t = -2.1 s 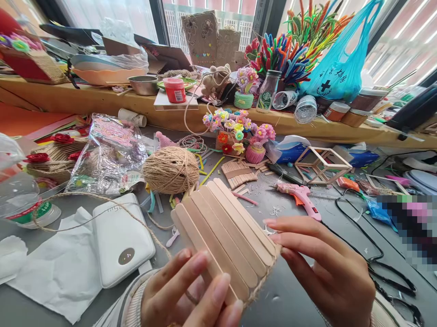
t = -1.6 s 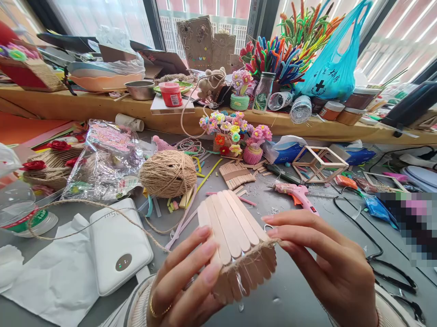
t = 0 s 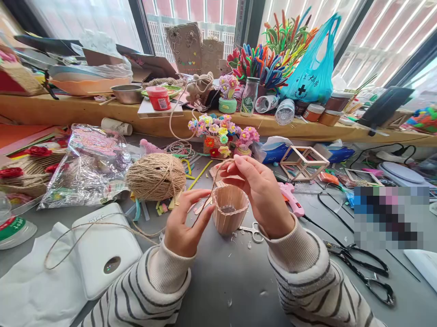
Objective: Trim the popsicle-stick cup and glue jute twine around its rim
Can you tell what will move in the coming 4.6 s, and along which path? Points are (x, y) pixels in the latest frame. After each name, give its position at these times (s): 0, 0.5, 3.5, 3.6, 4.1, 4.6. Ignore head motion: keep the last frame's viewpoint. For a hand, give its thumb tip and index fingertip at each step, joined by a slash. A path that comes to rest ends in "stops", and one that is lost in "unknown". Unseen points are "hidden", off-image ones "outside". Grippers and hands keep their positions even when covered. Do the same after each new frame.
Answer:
long jute twine strand: (213, 189) (230, 202) (278, 251) (276, 250) (267, 241) (265, 237)
large black scissors: (355, 263) (355, 263) hidden (327, 316) (322, 309) (320, 306)
left hand: (212, 208)/(210, 194) (211, 221)/(218, 216) (271, 256)/(276, 260) (270, 255)/(275, 260) (263, 246)/(267, 252) (261, 240)/(265, 246)
right hand: (237, 157)/(229, 171) (272, 171)/(266, 190) unknown

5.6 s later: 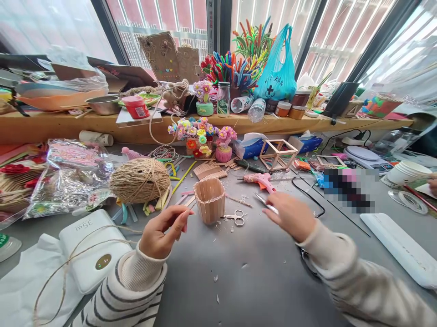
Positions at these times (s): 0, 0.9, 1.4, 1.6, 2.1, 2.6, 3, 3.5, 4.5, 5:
long jute twine strand: (190, 206) (188, 205) (188, 208) (198, 216) (115, 259) (220, 221) (214, 201) stops
short jute twine offcut: (238, 201) (237, 200) (268, 146) hidden hidden hidden hidden hidden hidden hidden
left hand: (186, 214)/(191, 215) (184, 213)/(189, 214) (187, 215)/(192, 216) (193, 223)/(199, 227) (52, 241)/(58, 261) (217, 225)/(222, 226) (201, 204)/(204, 206) (204, 205)/(205, 203) (204, 203)/(208, 204) (205, 206)/(209, 205)
right hand: (267, 211)/(271, 210) (247, 200)/(245, 203) (270, 145)/(267, 136) (221, 201)/(212, 177) (271, 176)/(266, 180) (222, 223)/(220, 225) (226, 197)/(225, 200) (227, 196)/(229, 198) (228, 194)/(230, 195) (226, 194)/(228, 191)

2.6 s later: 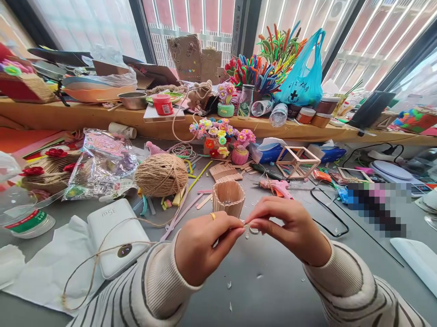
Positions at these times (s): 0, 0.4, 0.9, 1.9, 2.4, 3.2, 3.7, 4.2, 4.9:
long jute twine strand: (244, 224) (235, 202) (235, 203) (237, 202) (236, 202) (235, 203) stops
left hand: (241, 228)/(245, 230) (223, 204)/(225, 206) (225, 206)/(225, 203) (225, 204)/(227, 205) (225, 206)/(228, 206) (229, 204)/(229, 199) (231, 201)/(227, 203) (229, 202)/(226, 204) (223, 200)/(225, 188)
right hand: (248, 227)/(245, 229) (247, 200)/(246, 202) (248, 199)/(249, 201) (249, 197)/(250, 198) (247, 197)/(247, 193) (241, 201)/(243, 201) (242, 201)/(243, 202) (242, 202)/(244, 203) (244, 199)/(243, 200)

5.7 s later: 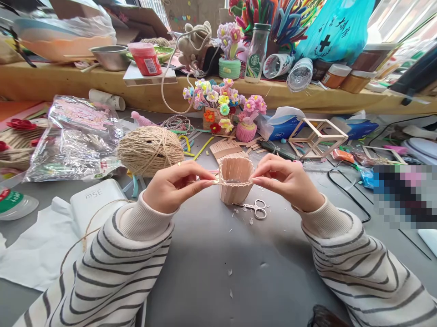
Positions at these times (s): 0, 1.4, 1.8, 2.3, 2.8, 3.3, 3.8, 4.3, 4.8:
popsicle-stick cup: (236, 180) (236, 180) (236, 180) (236, 175) (234, 187) (232, 187) (231, 191) stops
long jute twine strand: (234, 184) (238, 179) (195, 172) (210, 158) (204, 157) (204, 159) (198, 157) stops
pink hot glue gun: hidden hidden (292, 169) (289, 167) (311, 148) (321, 134) (297, 142) (288, 148) (288, 148)
left hand: (214, 183)/(215, 181) (202, 182)/(204, 188) (191, 166)/(171, 173) (236, 181)/(209, 168) (232, 176)/(206, 174) (230, 177)/(204, 177) (230, 183)/(200, 180) (233, 185)/(203, 182) (233, 185)/(203, 182)
right hand: (252, 181)/(252, 181) (275, 164)/(268, 170) (292, 170)/(302, 179) (286, 172)/(286, 168) (302, 157)/(312, 159) (307, 144)/(323, 141) (282, 156)/(304, 136) (278, 162)/(293, 162) (279, 162)/(295, 165)

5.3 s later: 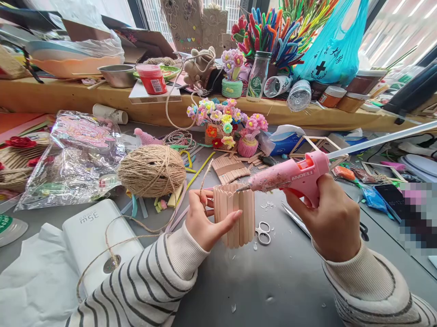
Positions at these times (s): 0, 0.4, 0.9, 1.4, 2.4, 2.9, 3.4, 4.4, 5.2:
pink hot glue gun: (296, 175) (297, 175) (298, 174) (299, 174) (292, 165) (292, 163) (292, 166) (295, 176) (295, 175)
right hand: (285, 187)/(304, 192) (288, 189)/(305, 193) (291, 188)/(303, 188) (293, 189)/(301, 190) (317, 163)/(288, 169) (304, 179)/(289, 179) (298, 183)/(288, 183) (296, 196)/(317, 206) (296, 194)/(316, 205)

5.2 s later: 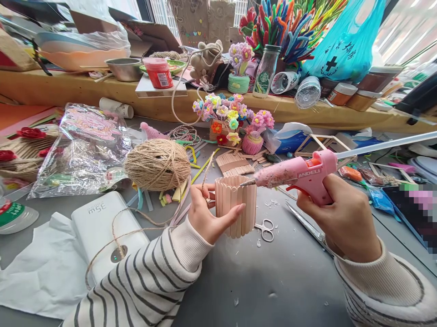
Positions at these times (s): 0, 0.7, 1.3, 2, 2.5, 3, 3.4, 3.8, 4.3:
long jute twine strand: (206, 175) (216, 174) (259, 221) (252, 211) (236, 206) (256, 203) (257, 203) (256, 204) (253, 199)
pink hot glue gun: (302, 173) (296, 172) (297, 179) stops
left hand: (242, 204)/(209, 199) (242, 219)/(213, 201) (247, 254)/(245, 274) (223, 226)/(219, 219) (210, 210)/(209, 200) (247, 209)/(251, 203) (244, 209)/(248, 206) (242, 213)/(250, 210) (236, 205)/(245, 205)
right hand: (303, 192)/(324, 203) (288, 179)/(295, 186) (298, 260)/(267, 215) (288, 206)/(280, 202) (265, 204)/(263, 203) (265, 203)/(263, 203) (264, 200)/(263, 197) (266, 197)/(257, 188) (266, 195)/(259, 188)

